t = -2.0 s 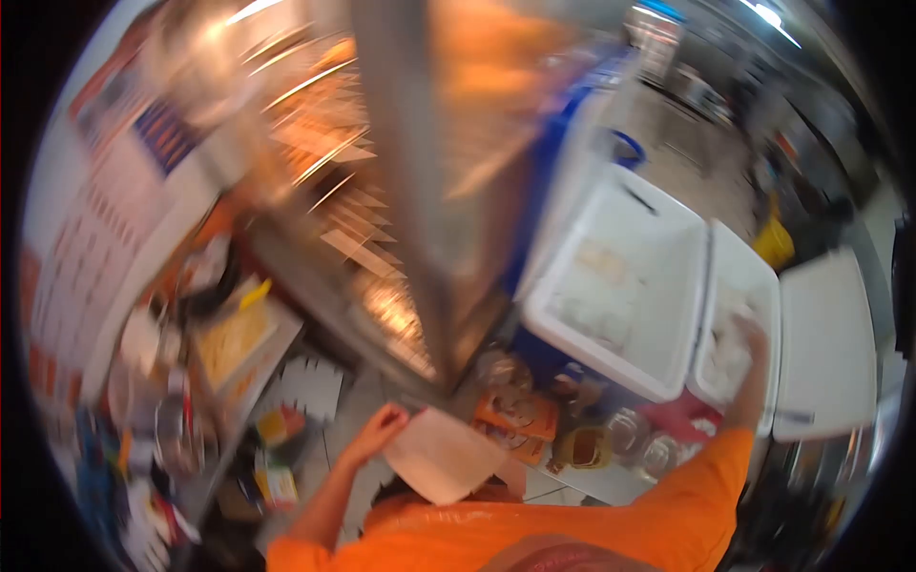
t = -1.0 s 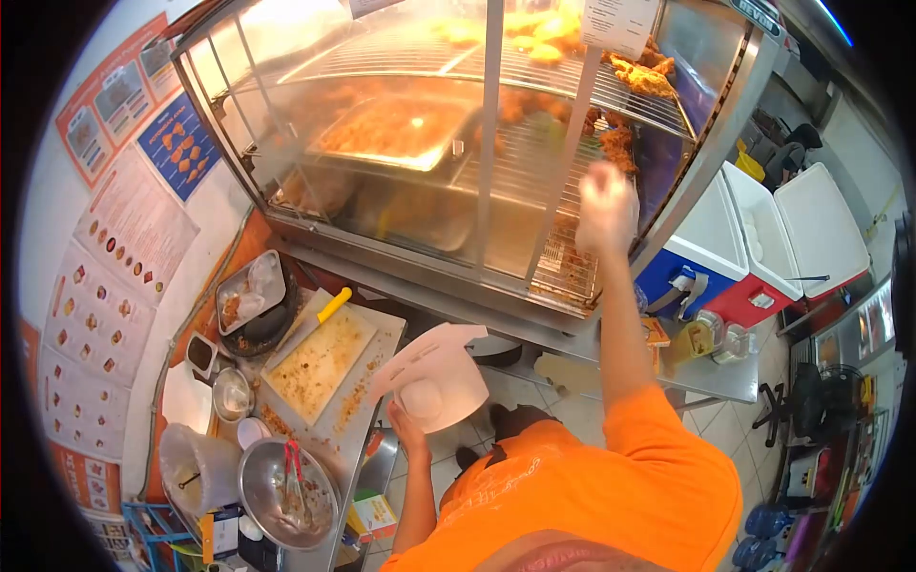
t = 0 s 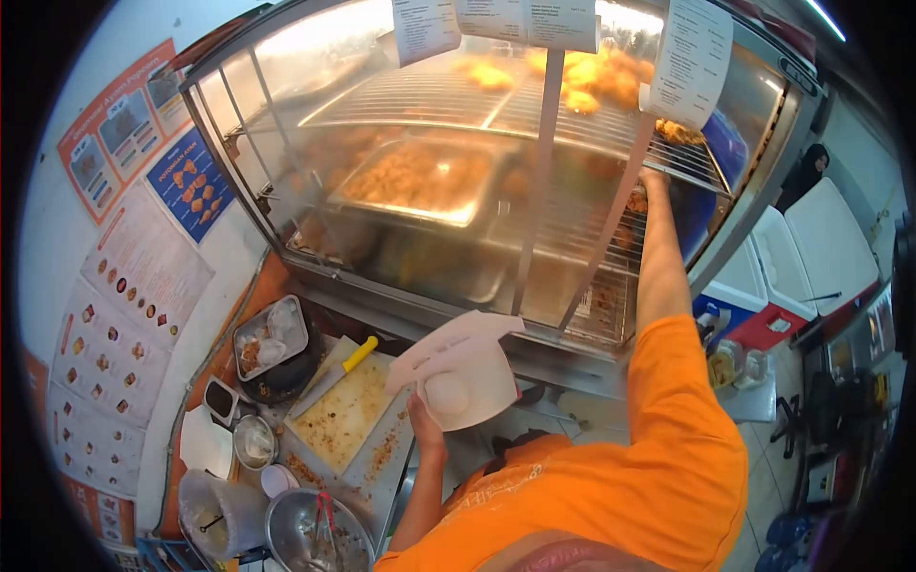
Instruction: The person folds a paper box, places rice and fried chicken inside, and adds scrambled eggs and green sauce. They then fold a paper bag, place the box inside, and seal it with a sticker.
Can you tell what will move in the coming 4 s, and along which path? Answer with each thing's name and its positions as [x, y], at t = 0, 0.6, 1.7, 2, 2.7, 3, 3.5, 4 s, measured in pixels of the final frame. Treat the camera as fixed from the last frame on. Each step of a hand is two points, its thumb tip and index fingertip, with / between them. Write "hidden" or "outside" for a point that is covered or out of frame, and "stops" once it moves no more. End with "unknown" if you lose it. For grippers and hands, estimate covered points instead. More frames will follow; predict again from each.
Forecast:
red and white paper meal box: [464, 378] [467, 408] outside outside outside stops
wrapped rice ball: [445, 392] [447, 420] outside outside outside stops
fried chicken piece: hidden [501, 403] outside outside outside stops
printed order receipt: [563, 23] [563, 23] [369, 495] outside hidden hidden hidden hidden
left hand: [418, 397]/[419, 392] [411, 426]/[417, 414] outside outside outside unknown
right hand: [634, 153]/[649, 150] [509, 418]/[497, 404] [372, 489]/[381, 491] outside [226, 553]/[228, 548] [229, 493]/[231, 489] [244, 496]/[248, 491] [251, 515]/[253, 510]

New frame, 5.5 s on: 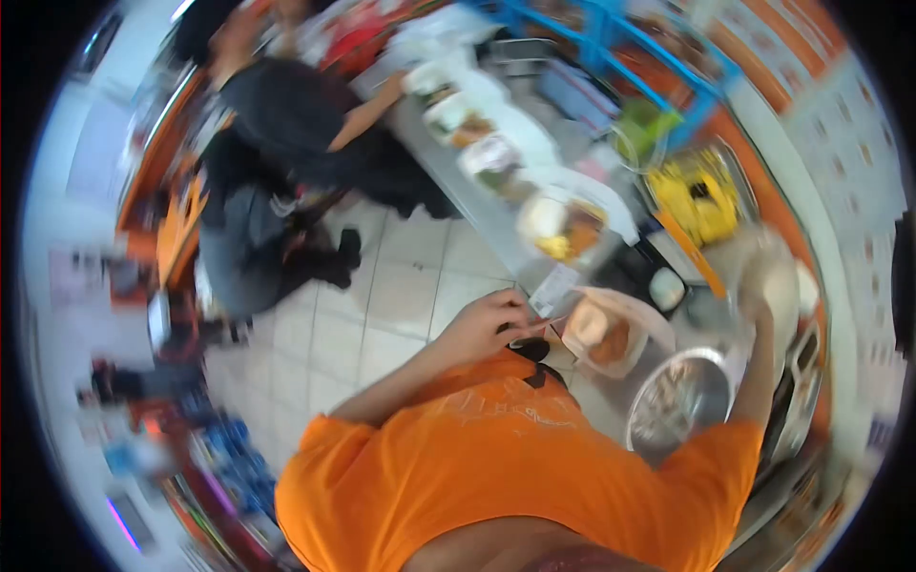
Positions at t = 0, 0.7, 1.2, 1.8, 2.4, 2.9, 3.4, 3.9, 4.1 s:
brown sauce sachet: [527, 330] [529, 333] [561, 340] [609, 306] [609, 306] [609, 306] hidden hidden hidden
sauce spoon: hidden [750, 287] [720, 341] hidden hidden [750, 267] stops
large steel mixing bowl: [681, 405] [681, 405] [681, 405] [681, 405] [681, 405] [679, 413] [745, 485] [819, 433] [815, 406]
red-handled tongs: [685, 424] [685, 424] [685, 424] [685, 424] [685, 424] [682, 425] [742, 498] [813, 445] [814, 419]
left hand: [523, 324]/[522, 319] [522, 350]/[523, 346] [551, 354]/[554, 349] [572, 318]/[571, 304] [497, 378]/[482, 372] [541, 429]/[540, 420] [582, 478]/[579, 466] [656, 492]/[657, 480] [691, 513]/[689, 508]
right hand: [739, 295]/[739, 294] [771, 316]/[763, 314] [728, 395]/[724, 378] [676, 418]/[688, 391] [743, 447]/[741, 453] [656, 462]/[655, 459] [716, 518]/[716, 514] [792, 452]/[792, 455] [786, 428]/[788, 429]

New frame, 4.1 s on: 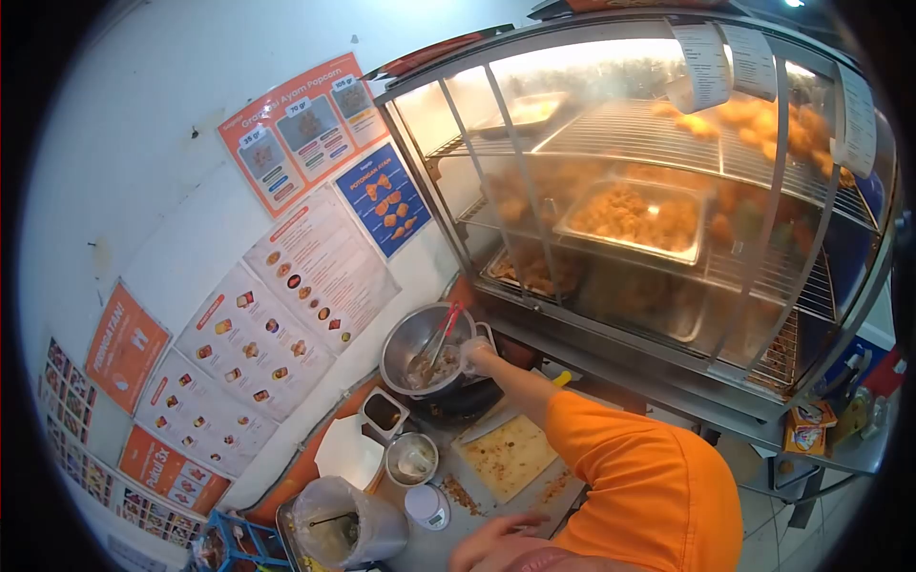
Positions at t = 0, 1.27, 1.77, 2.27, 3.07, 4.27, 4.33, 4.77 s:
red and white paper meal box: hidden hidden hidden hidden [738, 493] [751, 507] [750, 507] [737, 453]

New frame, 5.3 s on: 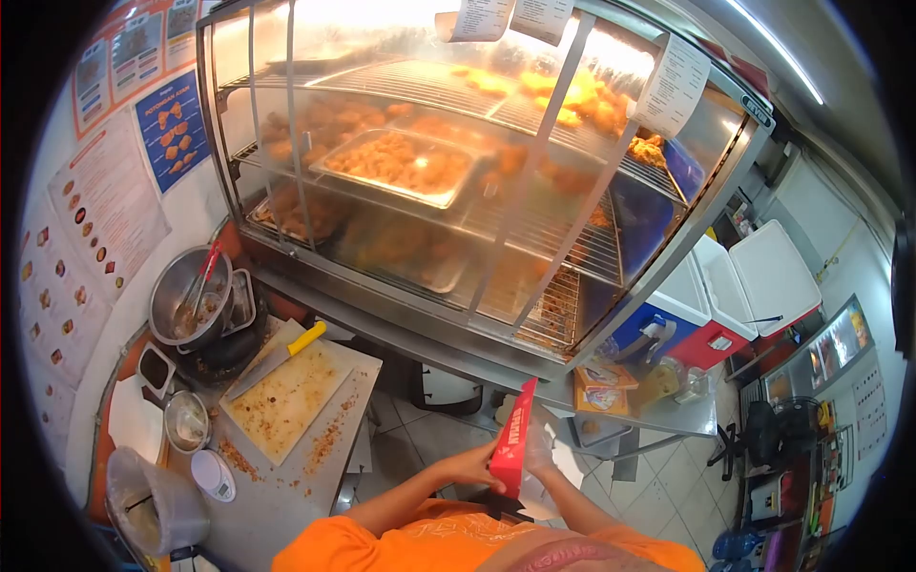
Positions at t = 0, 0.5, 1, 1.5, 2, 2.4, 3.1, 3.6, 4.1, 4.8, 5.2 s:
red and white paper meal box: [527, 446] [541, 483] [568, 471] [547, 431] [423, 451] [424, 470] [479, 411] [438, 434] [381, 444] [368, 428] [359, 450]
wrapped rice ball: [624, 267] [624, 267] [624, 267] [624, 267] [624, 267] [625, 264] [707, 270] [424, 451] [374, 461] [366, 445] [350, 464]
left hand: [504, 488]/[516, 429] [520, 436]/[520, 439] [554, 429]/[556, 423] [518, 401]/[519, 399] [406, 466]/[408, 467] [420, 494]/[422, 493] [455, 437]/[446, 430] [405, 458]/[397, 448] [348, 474]/[350, 465] [333, 452]/[347, 442] [319, 465]/[336, 456]
right hand: [516, 430]/[520, 414] [532, 450]/[525, 441] [600, 424]/[597, 418] [660, 340]/[658, 334] [679, 245]/[676, 246] [638, 275]/[627, 272] [721, 277]/[693, 259] [584, 337]/[574, 331] [564, 178]/[564, 181] [603, 158]/[595, 156] [612, 227]/[612, 219]

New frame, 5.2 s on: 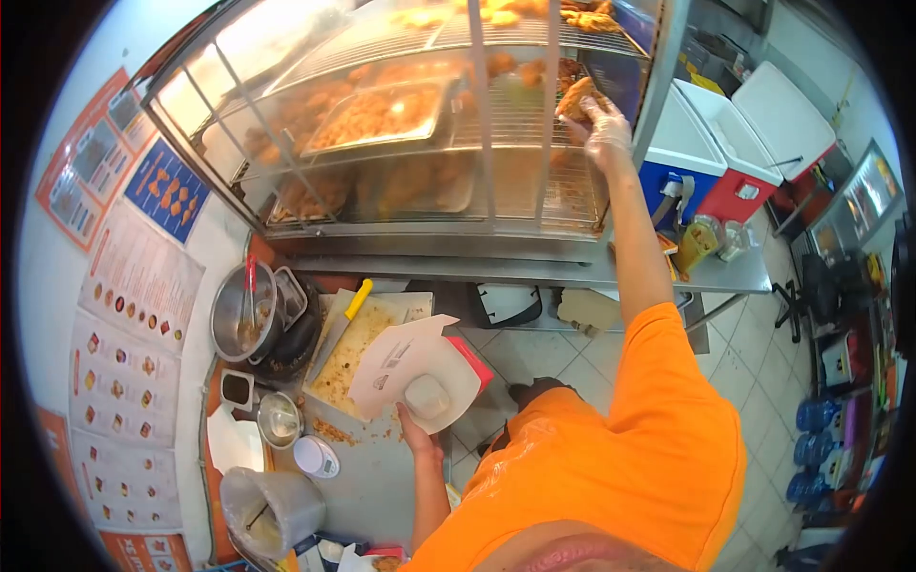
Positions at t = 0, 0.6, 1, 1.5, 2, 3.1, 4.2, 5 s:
red and white paper meal box: [429, 379] [447, 365] [455, 333] [450, 340] [440, 312] [397, 418] [375, 526] [369, 511]
wrapped rice ball: [426, 396] [447, 384] [452, 353] [449, 360] [441, 334] [399, 441] [386, 535] [377, 530]
fried chicken piece: hidden hidden hidden hidden [571, 81] [410, 406] [382, 508] [373, 504]
printed order receipt: outside outside outside outside outside outside [263, 459] [403, 500]
left hand: [397, 405]/[412, 392] [420, 393]/[428, 384] [421, 361]/[435, 353] [423, 370]/[425, 365] [421, 342]/[413, 345] [388, 449]/[378, 449] [386, 548]/[379, 551] [399, 547]/[400, 549]
right hand: [585, 99]/[583, 92] [559, 83]/[563, 80] [552, 58]/[555, 60] [558, 63]/[565, 66] [586, 65]/[580, 72] [355, 16]/[356, 16] [301, 486]/[285, 483] [420, 502]/[428, 501]

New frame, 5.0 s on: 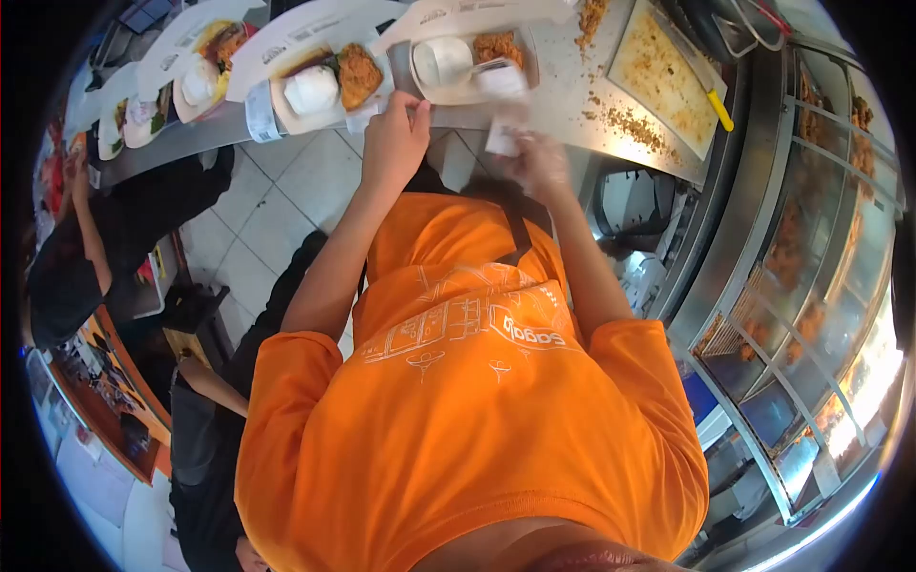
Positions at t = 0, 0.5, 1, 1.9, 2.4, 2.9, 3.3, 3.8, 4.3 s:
printed order receipt: [502, 107] [537, 114] [493, 128] [504, 106] stops
left hand: [429, 106]/[415, 102] [473, 92]/[499, 99] [459, 146]/[462, 165] [536, 212]/[520, 212] [526, 228]/[518, 218] [554, 274]/[552, 262] [553, 339]/[549, 334] [506, 311]/[510, 293] [456, 259]/[463, 244]
right hand: [508, 140]/[501, 145] [529, 132]/[518, 137] [498, 157]/[494, 164] [627, 247]/[626, 239] [511, 332]/[508, 330] [516, 366]/[515, 361] [530, 404]/[530, 400] [502, 392]/[500, 387] [427, 377]/[425, 372]

